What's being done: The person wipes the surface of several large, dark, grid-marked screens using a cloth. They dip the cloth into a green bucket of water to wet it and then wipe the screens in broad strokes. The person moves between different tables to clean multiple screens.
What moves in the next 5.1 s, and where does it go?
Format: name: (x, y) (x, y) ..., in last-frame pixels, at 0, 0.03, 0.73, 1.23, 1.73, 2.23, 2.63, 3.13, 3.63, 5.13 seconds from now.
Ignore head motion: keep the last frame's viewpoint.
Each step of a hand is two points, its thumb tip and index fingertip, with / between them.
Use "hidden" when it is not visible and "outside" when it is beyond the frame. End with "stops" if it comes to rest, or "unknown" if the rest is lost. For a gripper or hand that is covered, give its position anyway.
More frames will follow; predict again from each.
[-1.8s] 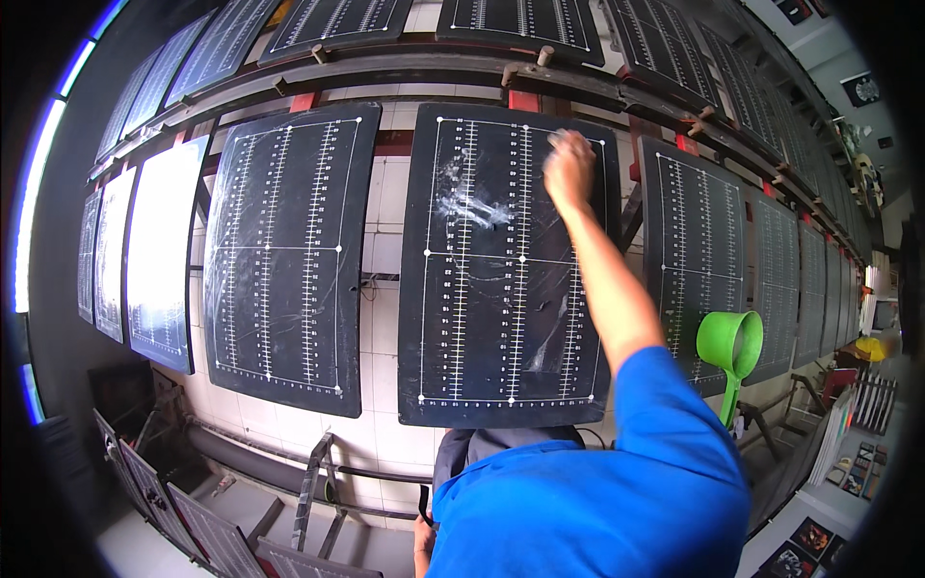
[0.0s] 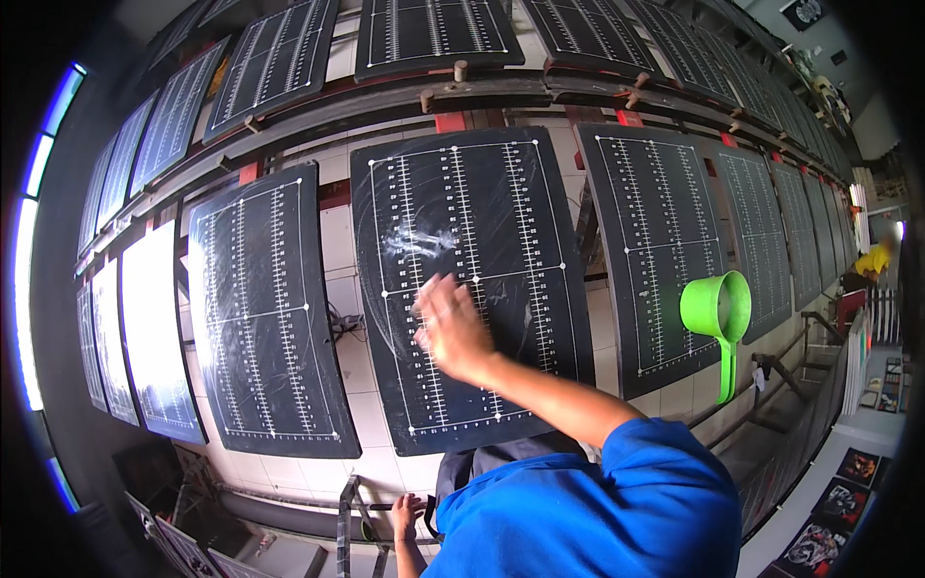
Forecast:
small grey scrubbing pad: (423, 303) (409, 311) (546, 224) (395, 425) (542, 405) (713, 290) (712, 300) (711, 297) (721, 295) hidden
left hand: (406, 493)/(415, 494) (401, 491)/(410, 491) (416, 500)/(424, 502) (424, 515)/(432, 514) (441, 470)/(445, 466) (688, 391)/(680, 373) (711, 355)/(703, 354) (719, 353)/(705, 355) (665, 394)/(648, 387) (219, 550)/(220, 546)
right hand: (422, 316)/(428, 276) (405, 342)/(406, 301) (551, 238)/(556, 210) (401, 445)/(393, 414) (548, 409)/(541, 394) (722, 294)/(718, 280) (720, 301)/(711, 287) (715, 304)/(710, 287) (720, 302)/(718, 281) (184, 505)/(181, 497)

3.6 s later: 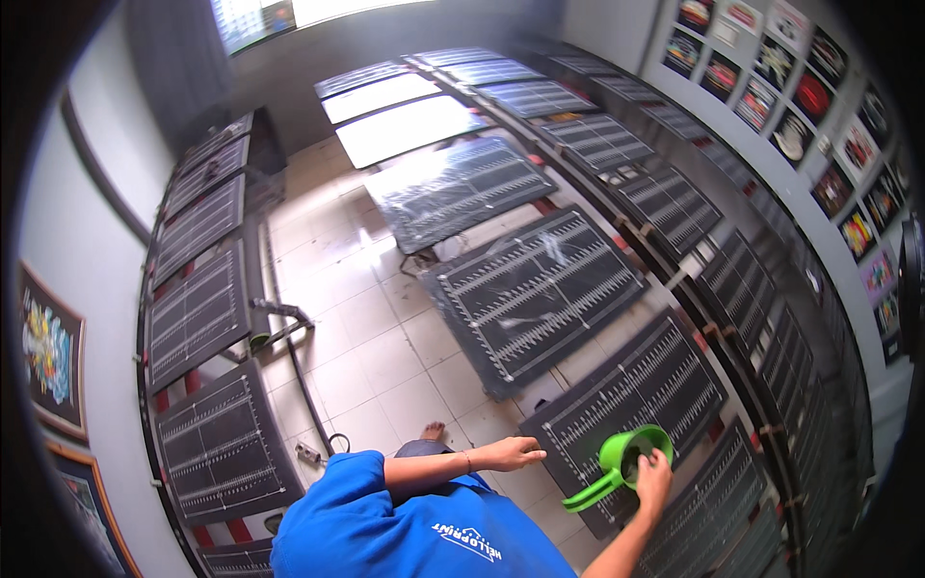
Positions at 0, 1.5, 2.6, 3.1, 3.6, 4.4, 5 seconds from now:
light grey cloth: hidden (219, 116) (258, 84) (296, 72) (361, 66) (400, 123) (509, 257)
left hand: (546, 455)/(538, 454) (243, 186)/(247, 187) (268, 119)/(265, 120) (290, 110)/(291, 110) (337, 118)/(340, 124) (364, 222)/(375, 226) (409, 281)/(417, 285)
right hand: (643, 456)/(655, 449) (283, 158)/(286, 157) (292, 122)/(296, 131) (328, 123)/(331, 133) (407, 153)/(415, 149) (512, 203)/(526, 200) (516, 330)/(555, 330)

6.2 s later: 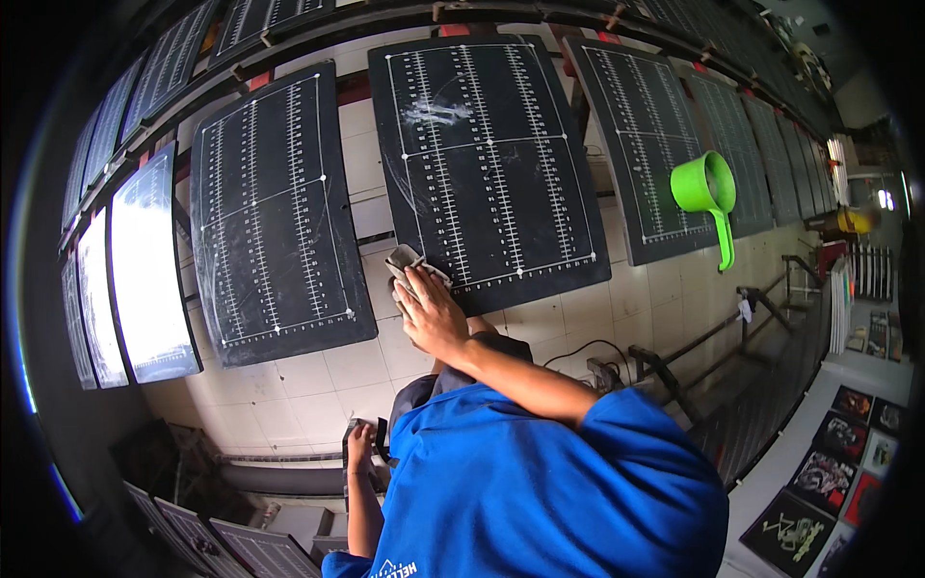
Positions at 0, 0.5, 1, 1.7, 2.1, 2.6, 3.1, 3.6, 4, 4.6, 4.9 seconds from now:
light grey cloth: (412, 269) (574, 179) (517, 221) (444, 203) (535, 52) (369, 67) (369, 143) (542, 58) (598, 257) (457, 286) (456, 238)
left hand: (368, 425)/(373, 427) (373, 452)/(379, 460) (367, 439)/(375, 443) (367, 426)/(374, 426) (425, 456)/(432, 457) (397, 445)/(406, 445) (408, 427)/(416, 426) (405, 444)/(414, 447) (382, 418)/(389, 418) (349, 427)/(358, 427) (354, 431)/(362, 433)
right hand: (402, 318)/(396, 285) (564, 178)/(589, 166) (515, 233)/(527, 199) (458, 220)/(450, 185) (527, 45)/(547, 41) (365, 92)/(364, 71) (370, 172)/(365, 148) (534, 62)/(550, 50) (598, 267)/(614, 252) (471, 304)/(467, 274) (450, 270)/(452, 251)

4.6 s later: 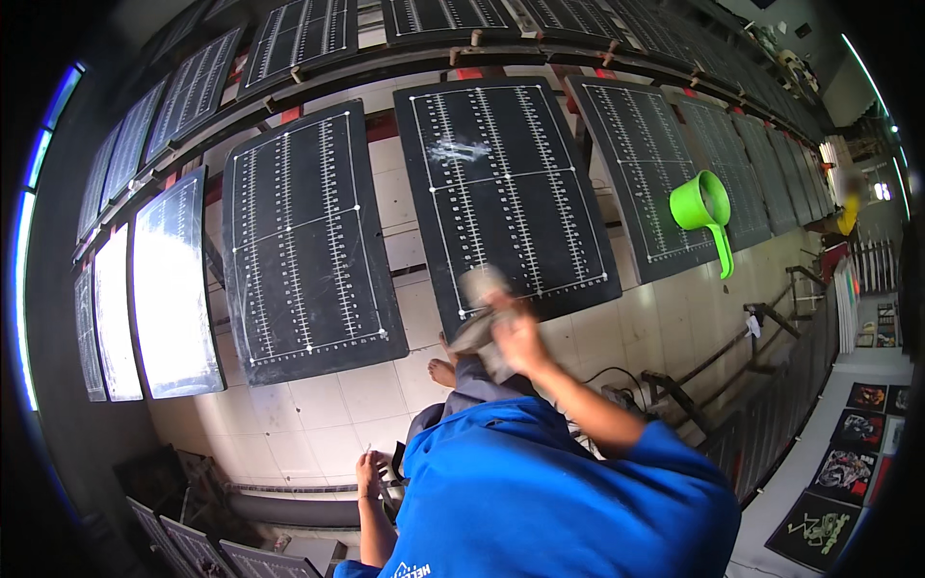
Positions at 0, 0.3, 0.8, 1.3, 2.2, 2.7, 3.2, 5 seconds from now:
light grey cloth: (484, 306) (482, 264) (361, 217) (275, 337) (240, 327) (245, 151) (242, 293) (296, 292)
left hand: (370, 450)/(378, 451) (374, 454)/(382, 457) (350, 464)/(355, 464) (255, 459)/(263, 458) (291, 482)/(298, 483) (285, 471)/(292, 471) (284, 451)/(293, 452) (62, 370)/(83, 370)
right hand: (496, 323)/(494, 295) (477, 293)/(478, 276) (363, 234)/(366, 213) (288, 354)/(272, 341) (240, 343)/(236, 320) (234, 154)/(243, 135) (249, 303)/(244, 281) (309, 314)/(309, 286)

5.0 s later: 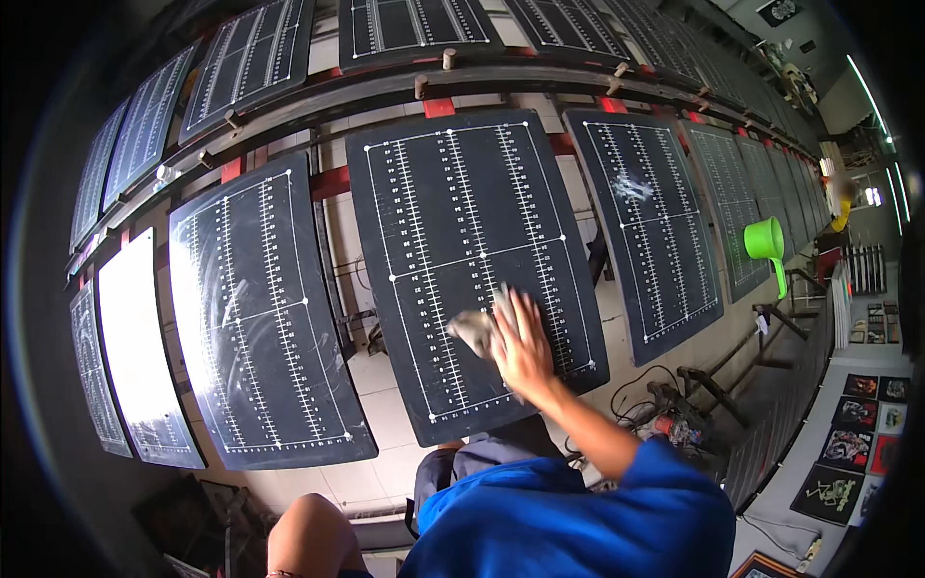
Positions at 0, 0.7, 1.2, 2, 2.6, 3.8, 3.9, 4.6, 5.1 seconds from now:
light grey cloth: (480, 329) (529, 119) (591, 365) (581, 308) (464, 381) (333, 403) (330, 404) (321, 455) (264, 371)
left hand: outside (263, 542)/(300, 537) (381, 508)/(389, 528) (354, 518)/(364, 521) (328, 493)/(338, 492) (300, 525)/(307, 528) (279, 521)/(285, 524) (250, 484)/(259, 485) (257, 507)/(266, 509)
right hand: (500, 354)/(502, 322) (522, 111)/(539, 104) (590, 366)/(609, 344) (581, 325)/(589, 302) (450, 403)/(446, 388) (338, 416)/(328, 394) (343, 416)/(332, 394) (347, 476)/(356, 470) (277, 399)/(266, 367)

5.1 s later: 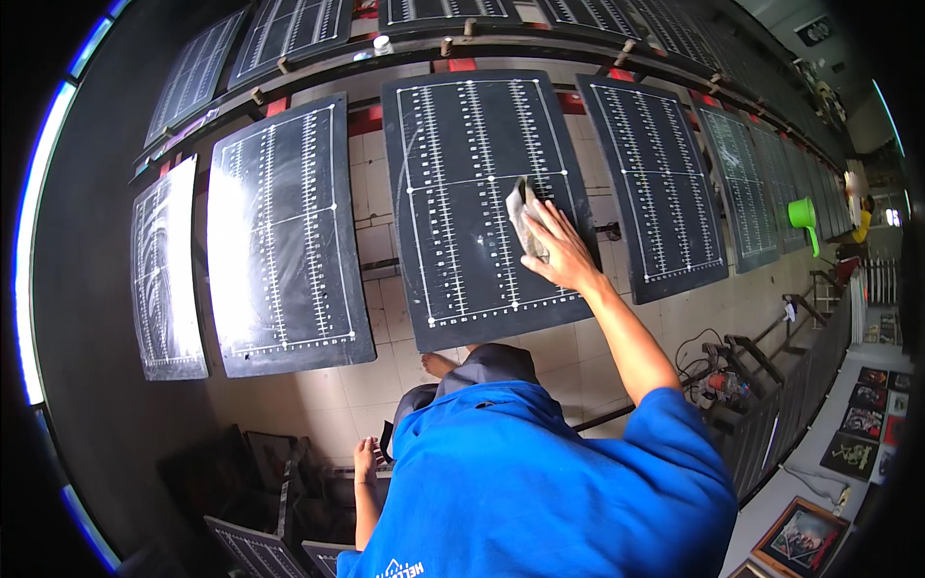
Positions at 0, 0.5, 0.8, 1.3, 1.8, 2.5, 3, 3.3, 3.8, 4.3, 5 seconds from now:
light grey cloth: (528, 220) (416, 301) (587, 258) (384, 138) (413, 301) (543, 71) (611, 342) (625, 308) (608, 198) (573, 219) (564, 263)
left hand: (369, 436)/(377, 438) (366, 450)/(375, 452) (382, 472)/(389, 478) (385, 469)/(393, 470) (412, 465)/(420, 467) (400, 459)/(407, 462) (379, 420)/(387, 423) (363, 403)/(372, 407) (370, 428)/(379, 431) (375, 427)/(384, 430) (384, 461)/(394, 464)
right hand: (532, 250)/(532, 215) (442, 317)/(434, 304) (572, 284)/(575, 264) (396, 151)/(388, 133) (432, 313)/(416, 290) (541, 83)/(550, 70) (616, 333)/(625, 323) (639, 301)/(638, 293) (649, 174)/(646, 170) (601, 197)/(597, 187) (562, 274)/(571, 228)

